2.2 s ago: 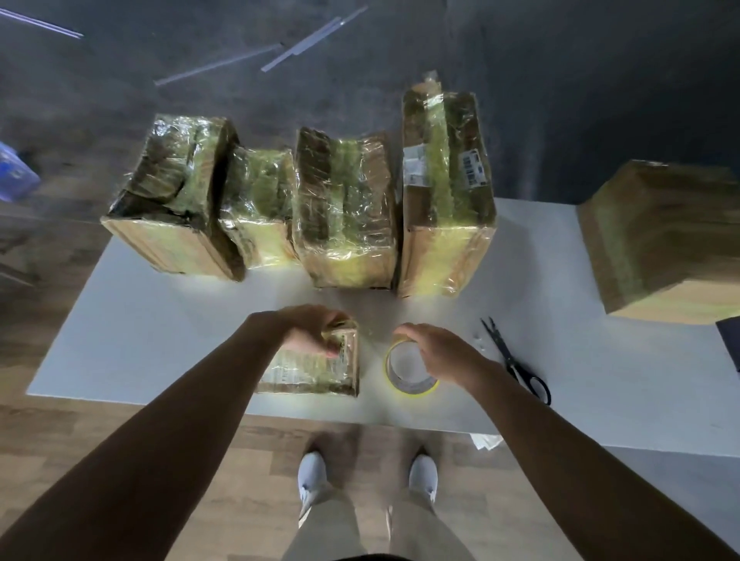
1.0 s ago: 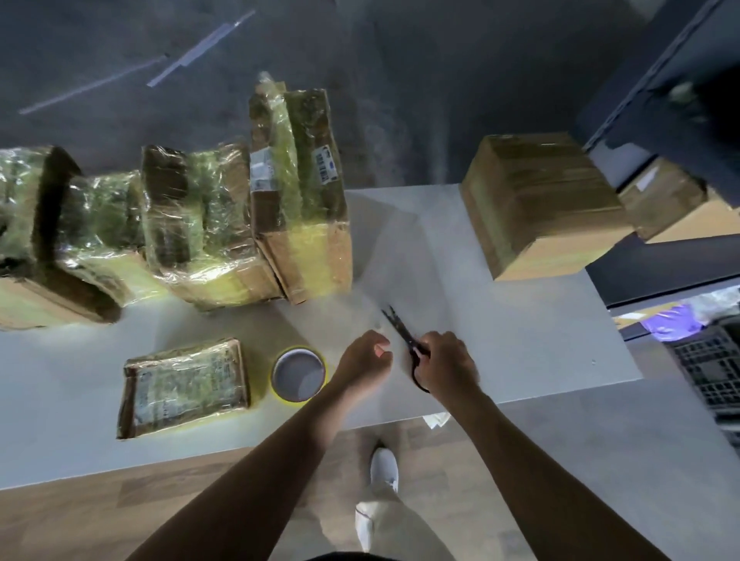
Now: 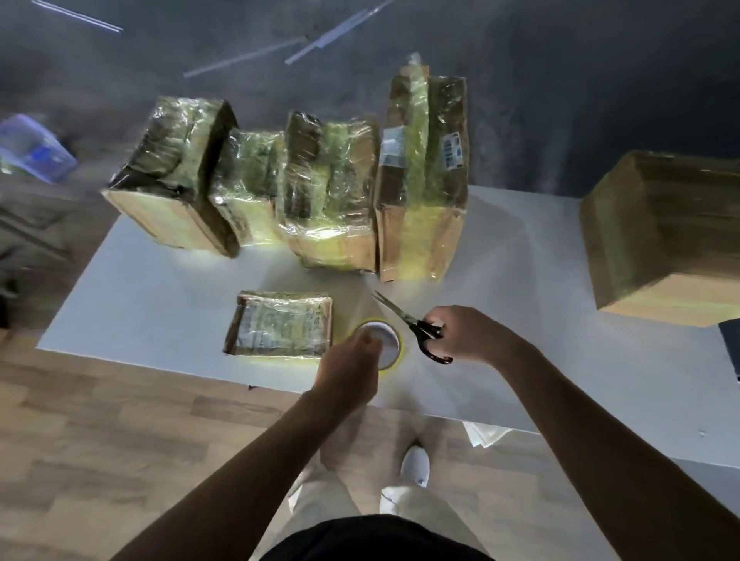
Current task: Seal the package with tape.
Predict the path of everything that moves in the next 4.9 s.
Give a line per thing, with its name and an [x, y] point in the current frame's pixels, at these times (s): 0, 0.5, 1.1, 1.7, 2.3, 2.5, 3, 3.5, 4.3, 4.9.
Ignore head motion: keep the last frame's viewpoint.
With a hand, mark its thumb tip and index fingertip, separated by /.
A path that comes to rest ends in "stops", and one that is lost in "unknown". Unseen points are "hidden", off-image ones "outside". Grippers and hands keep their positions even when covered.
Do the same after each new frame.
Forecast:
small flat taped package: [280, 325] [280, 325] [280, 325] [280, 325] [280, 325] [280, 325] [280, 325] [280, 325] [292, 316] [293, 324]
yellow tape roll: [377, 345] [380, 347] [388, 351] [390, 351] [388, 354] [389, 353] [421, 354] [441, 345] [447, 346] [447, 346]
black-handled scissors: [416, 325] [389, 321] [359, 319] [361, 319] [378, 312] [395, 316] [466, 333] [481, 338] stops
left hand: [366, 354]/[376, 341] [330, 399]/[343, 392] [341, 374]/[357, 375] [348, 362]/[366, 366] [352, 361]/[369, 367] [353, 361]/[369, 368] [380, 397]/[390, 390] [403, 392]/[422, 379] [329, 322]/[325, 293] [281, 294]/[248, 264]
right hand: [427, 343]/[431, 337] [407, 330]/[421, 324] [373, 325]/[386, 314] [369, 314]/[372, 310] [394, 293]/[390, 296] [405, 328]/[417, 318] [467, 338]/[481, 336] [488, 351]/[492, 341] [337, 299]/[357, 279] [345, 302]/[347, 333]

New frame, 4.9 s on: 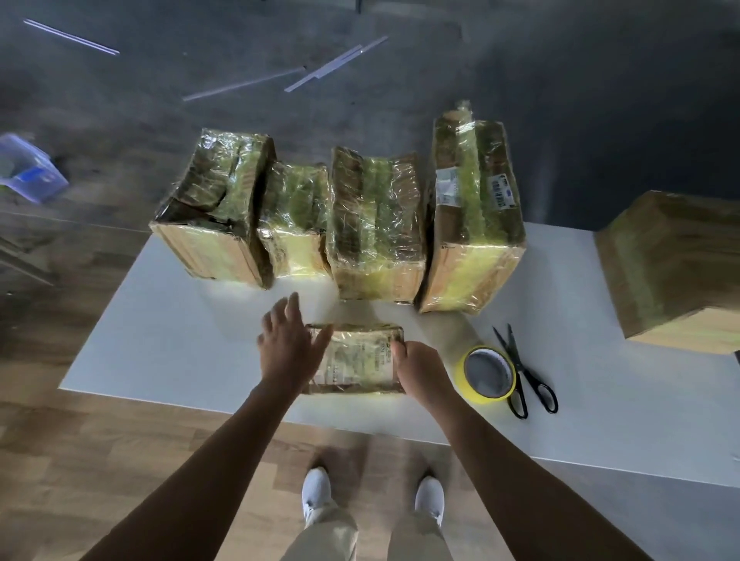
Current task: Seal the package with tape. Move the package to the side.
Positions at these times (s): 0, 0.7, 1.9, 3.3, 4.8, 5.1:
small flat taped package: [345, 360] [344, 333] [377, 244] [675, 232] outside outside
left hand: [333, 329]/[297, 298] [343, 341]/[314, 283] [377, 221]/[378, 198] outside/[703, 243] [581, 184]/[578, 162] [482, 190]/[470, 164]
right hand: [396, 336]/[398, 368] [357, 332]/[358, 289] [409, 205]/[407, 215] outside [613, 175]/[594, 176] [524, 183]/[530, 181]

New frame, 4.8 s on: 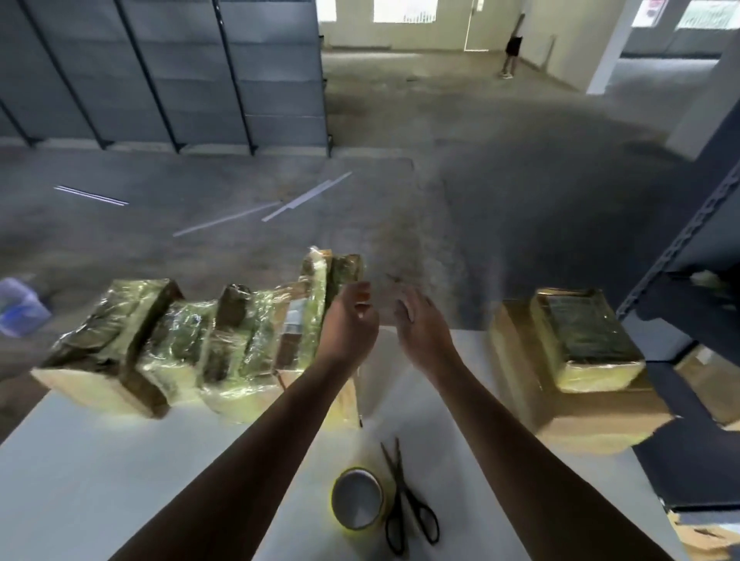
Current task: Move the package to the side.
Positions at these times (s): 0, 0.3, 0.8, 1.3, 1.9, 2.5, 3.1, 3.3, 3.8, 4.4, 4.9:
tall taped cardboard box with white labels: [320, 330] [323, 338] [318, 323] [322, 288] [262, 382] [154, 474] [161, 455] [143, 459] [162, 455] [159, 456] [147, 455]
left hand: [368, 312]/[372, 292] [295, 322]/[292, 300] [314, 323]/[295, 316] [333, 322]/[293, 305] [79, 283]/[69, 301] outside/[1, 434] [69, 452]/[111, 408] [56, 449]/[108, 405] [82, 484]/[100, 432] [129, 466]/[144, 452] [146, 469]/[166, 444]
right hand: [398, 302]/[397, 300] [331, 312]/[356, 306] [341, 347]/[341, 336] [343, 289]/[373, 291] [304, 310]/[321, 323] [166, 402]/[181, 410] [185, 410]/[184, 383] [178, 418]/[172, 381] [172, 421]/[173, 373] [202, 409]/[174, 376] [209, 401]/[202, 387]

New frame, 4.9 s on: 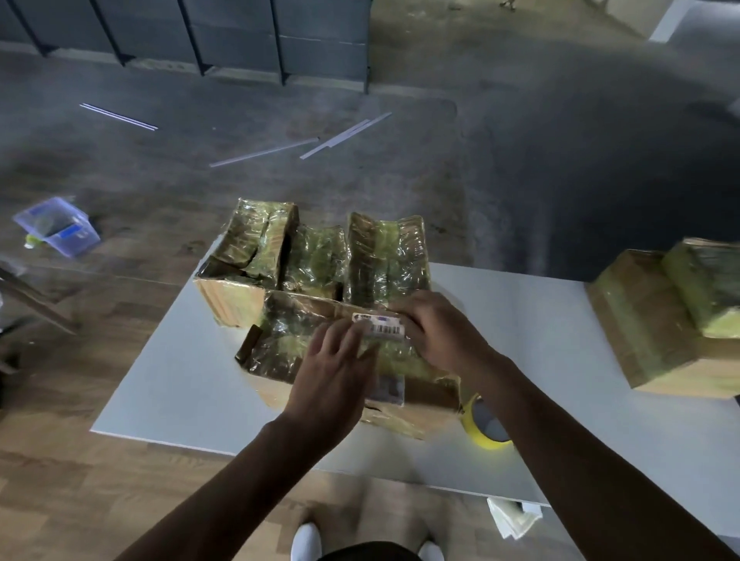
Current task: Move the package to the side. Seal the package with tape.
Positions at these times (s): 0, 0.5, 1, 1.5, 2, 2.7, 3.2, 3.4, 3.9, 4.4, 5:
yellow tape roll: [487, 423] [489, 421] [491, 420] [499, 393] [499, 314] [401, 284] [381, 288] [378, 289] [377, 300] [372, 298] [377, 305]
left hand: [365, 371]/[375, 352] [546, 414]/[545, 409] [503, 430]/[504, 427] [498, 400]/[507, 409] [464, 305]/[467, 298] [358, 289]/[372, 303] [333, 287]/[348, 293] [337, 287]/[343, 283] [330, 283]/[331, 281] [323, 290]/[327, 281] [332, 289]/[335, 281]
right hand: [400, 318]/[386, 305] [505, 382]/[498, 377] [518, 419]/[523, 416] [525, 400]/[528, 398] [529, 325]/[545, 321] [417, 289]/[430, 250] [395, 298]/[408, 254] [387, 296]/[402, 256] [385, 302]/[394, 269] [381, 316]/[394, 271] [383, 295]/[391, 271]

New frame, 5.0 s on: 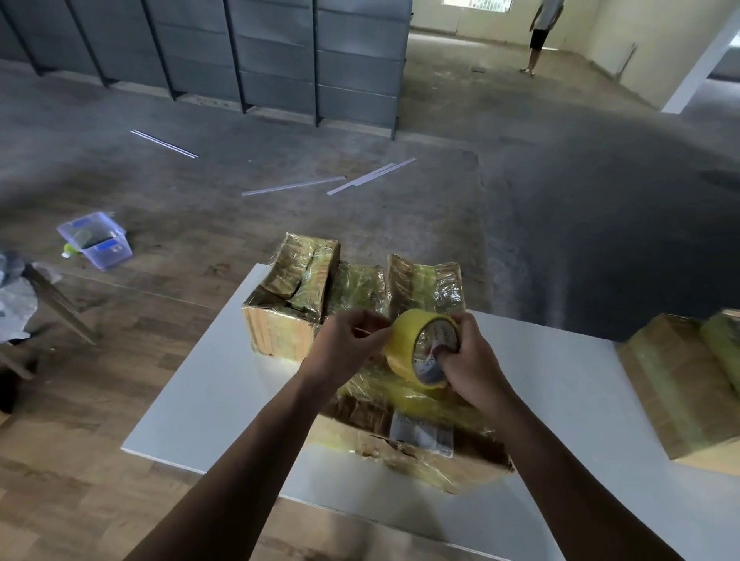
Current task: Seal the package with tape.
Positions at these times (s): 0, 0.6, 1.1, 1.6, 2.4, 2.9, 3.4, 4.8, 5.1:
yellow tape roll: [422, 348] [416, 351] [419, 363] [411, 366] [411, 367] [411, 371] [414, 370] stops
left hand: [389, 331]/[391, 323] [402, 335]/[394, 325] [393, 357]/[391, 354] [382, 364]/[380, 366] [388, 372]/[382, 376] [382, 371]/[383, 380] [384, 363]/[386, 376] [383, 345]/[384, 370] [392, 360]/[389, 369]
right hand: [433, 340]/[441, 317] [431, 315]/[420, 329] [430, 320]/[421, 336] [421, 327]/[415, 344] [423, 329]/[415, 343] [420, 334]/[414, 347] [428, 334]/[418, 347] stops

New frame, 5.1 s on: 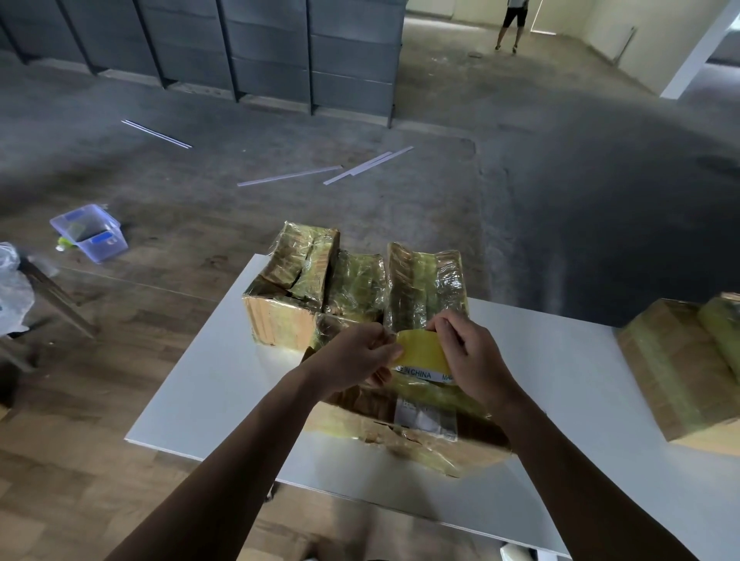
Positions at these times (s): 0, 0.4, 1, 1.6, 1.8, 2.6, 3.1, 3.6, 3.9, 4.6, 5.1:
yellow tape roll: [422, 355] [419, 357] [420, 355] [420, 356] [419, 355] [425, 355] [419, 354] [422, 357] [421, 357] [433, 355] [426, 333]
left hand: [396, 347]/[393, 355] [391, 352]/[394, 361] [400, 344]/[393, 353] [389, 349]/[393, 360] [387, 351]/[392, 360] [397, 343]/[396, 356] [403, 345]/[405, 356] [423, 336]/[407, 362] [409, 352]/[406, 366] [400, 350]/[398, 354] [393, 338]/[390, 348]
right hand: [436, 321]/[425, 333] [432, 325]/[422, 336] [434, 322]/[422, 333] [432, 324]/[422, 335] [433, 324]/[421, 336] [439, 320]/[430, 333] [412, 325]/[434, 353] [423, 327]/[429, 350] [422, 331]/[433, 356] [439, 318]/[445, 349] [431, 341]/[418, 342]

